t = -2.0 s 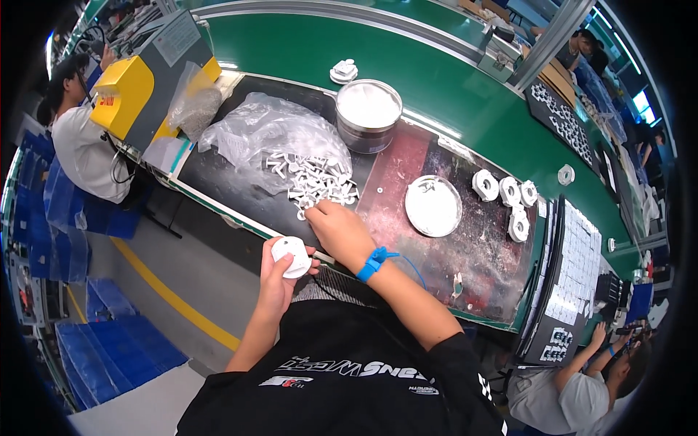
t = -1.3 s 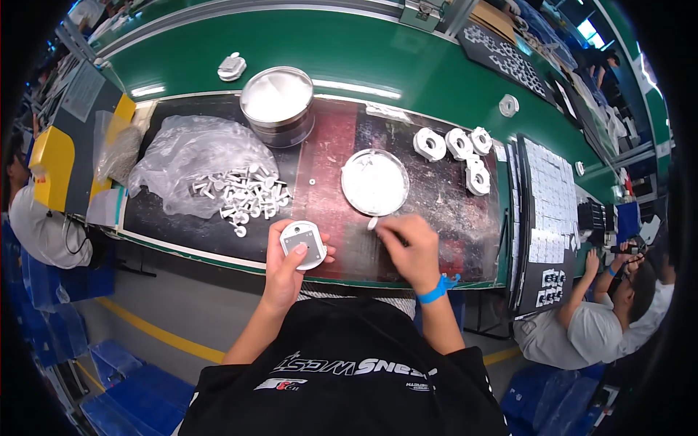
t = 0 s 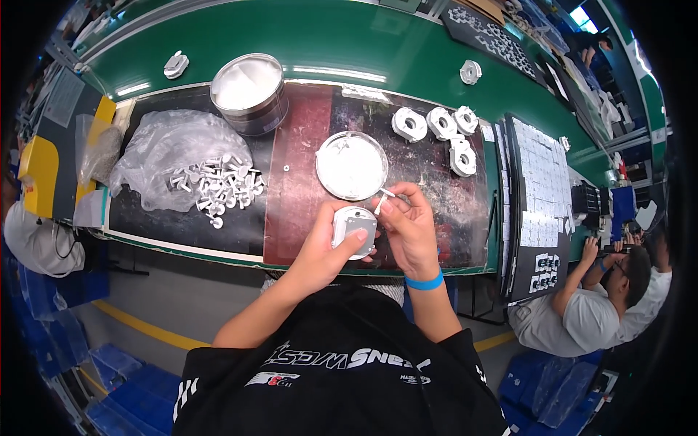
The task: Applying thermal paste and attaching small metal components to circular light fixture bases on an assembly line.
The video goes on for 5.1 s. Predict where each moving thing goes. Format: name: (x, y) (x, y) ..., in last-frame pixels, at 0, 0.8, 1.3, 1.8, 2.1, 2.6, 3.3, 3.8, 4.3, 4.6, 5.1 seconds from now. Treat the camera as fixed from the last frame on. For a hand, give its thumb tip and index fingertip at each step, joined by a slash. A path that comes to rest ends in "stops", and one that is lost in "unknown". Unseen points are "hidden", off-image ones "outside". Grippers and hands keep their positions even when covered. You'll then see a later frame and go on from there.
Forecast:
white round fixture base: (354, 231) (358, 234) (359, 236) (359, 237) (356, 217) (363, 47) (355, 46) stops
white round fixture base: (470, 72) (470, 72) (470, 72) (470, 72) (470, 72) (470, 72) (487, 128) (494, 164) (478, 284) (458, 279) (459, 281)
small white pin: (382, 201) (380, 207) (382, 207) (369, 220) (364, 200) hidden hidden hidden hidden hidden hidden
left hand: (363, 232)/(357, 211) (366, 233)/(362, 211) (368, 234)/(364, 213) (368, 236)/(361, 215) (358, 216)/(352, 189) (359, 58)/(340, 55) (386, 54)/(392, 35) (434, 149)/(435, 129) (406, 242)/(417, 243) (395, 265)/(407, 230) (396, 259)/(408, 238)
right hand: (385, 206)/(391, 190) (380, 215)/(390, 201) (381, 217)/(392, 204) (384, 228)/(378, 221) (411, 222)/(417, 197) (412, 230)/(409, 219) (408, 230)/(403, 226) (430, 232)/(439, 202) (422, 277)/(426, 236) (510, 286)/(515, 278) (532, 292)/(543, 286)

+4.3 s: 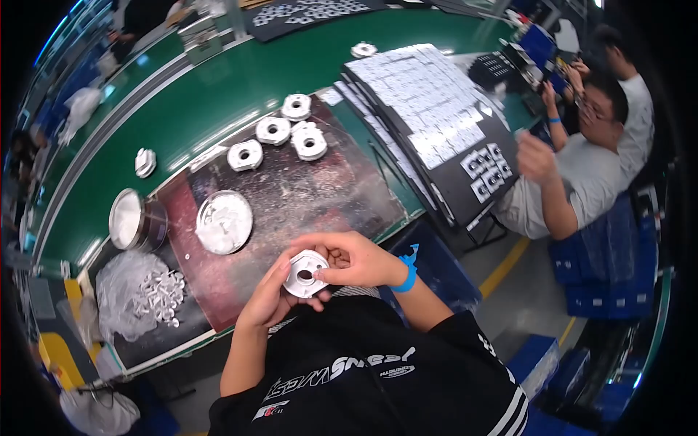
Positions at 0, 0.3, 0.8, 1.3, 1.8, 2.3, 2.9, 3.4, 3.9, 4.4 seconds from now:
white round fixture base: (305, 274) (298, 275) (296, 278) (289, 257) (264, 264) (264, 265) (249, 273) (243, 275) (237, 283) (235, 288)
square metal plate with lens: (481, 191) (481, 191) (483, 196) (340, 252) (304, 262) (285, 259) (272, 268) (268, 268) (268, 274) (266, 279)
left hand: (282, 258)/(308, 247) (289, 282)/(293, 243) (286, 276)/(292, 250) (308, 259)/(290, 233) (290, 260)/(278, 240) (260, 250)/(275, 238) (259, 256)/(277, 239) (250, 258)/(273, 241) (247, 262)/(271, 247) (246, 265)/(271, 252)
right hand: (320, 277)/(299, 240) (435, 219)/(436, 209) (481, 201)/(489, 188) (359, 255)/(349, 232) (311, 286)/(306, 248) (302, 269)/(276, 240) (291, 275)/(274, 264) (284, 277)/(266, 268) (285, 282)/(266, 274) (281, 286)/(263, 278)

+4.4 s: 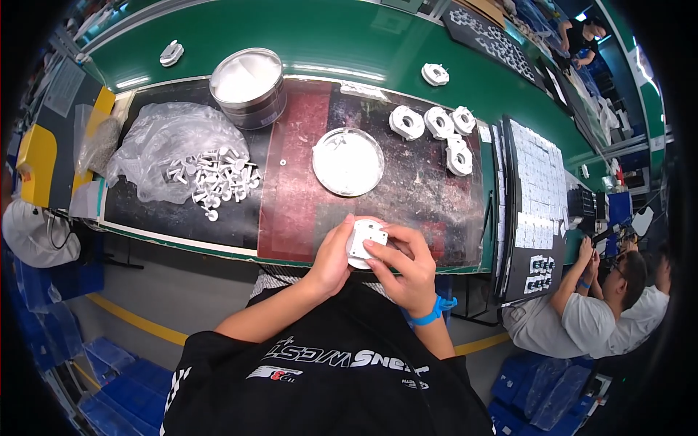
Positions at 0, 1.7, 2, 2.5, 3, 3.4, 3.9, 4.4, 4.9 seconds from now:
white round fixture base: (366, 243) (228, 264) (223, 260) (257, 233) (272, 228) (273, 227) (274, 227) (314, 220) (302, 228)
square metal plate with lens: (369, 244) (227, 268) (223, 264) (255, 237) (270, 232) (271, 231) (272, 232) (313, 224) (302, 233)
small white pin: hidden hidden hidden (307, 213) (359, 169) (346, 170) (343, 168) (370, 188) (353, 180)
left hand: (349, 215)/(379, 221) (226, 265)/(226, 245) (221, 261)/(220, 244) (255, 235)/(255, 214) (272, 231)/(274, 207) (273, 231)/(275, 207) (272, 230)/(275, 206) (314, 220)/(317, 197) (304, 229)/(305, 210)
right hand: (374, 259)/(370, 243) (247, 205)/(243, 193) (251, 199)/(249, 193) (316, 218)/(320, 215) (368, 175)/(370, 168) (357, 174)/(357, 168) (357, 171)/(350, 160) (373, 192)/(375, 171) (362, 184)/(366, 173)

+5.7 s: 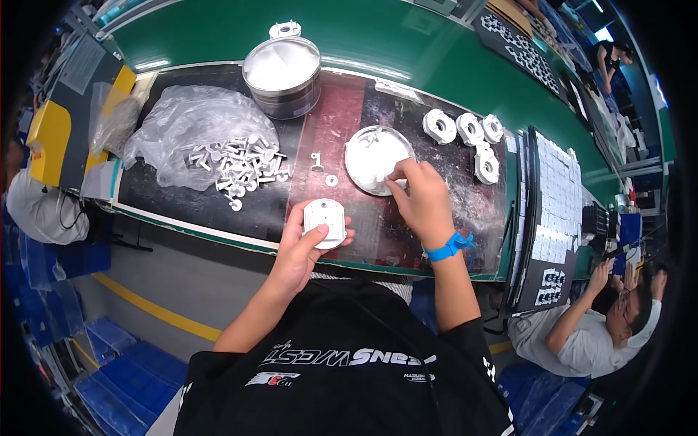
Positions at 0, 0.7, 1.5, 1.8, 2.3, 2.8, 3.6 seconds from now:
white round fixture base: (349, 226) (366, 226) (382, 230) (383, 230) (382, 231) (382, 232) (382, 172)
square metal plate with lens: (347, 230) (365, 230) (384, 234) (385, 234) (384, 236) (384, 237) (381, 176)
small white pin: (386, 180) (405, 203) (406, 201) (406, 200) (405, 200) (405, 201) hidden
right hand: (393, 185)/(400, 175) (406, 209)/(411, 189) unknown

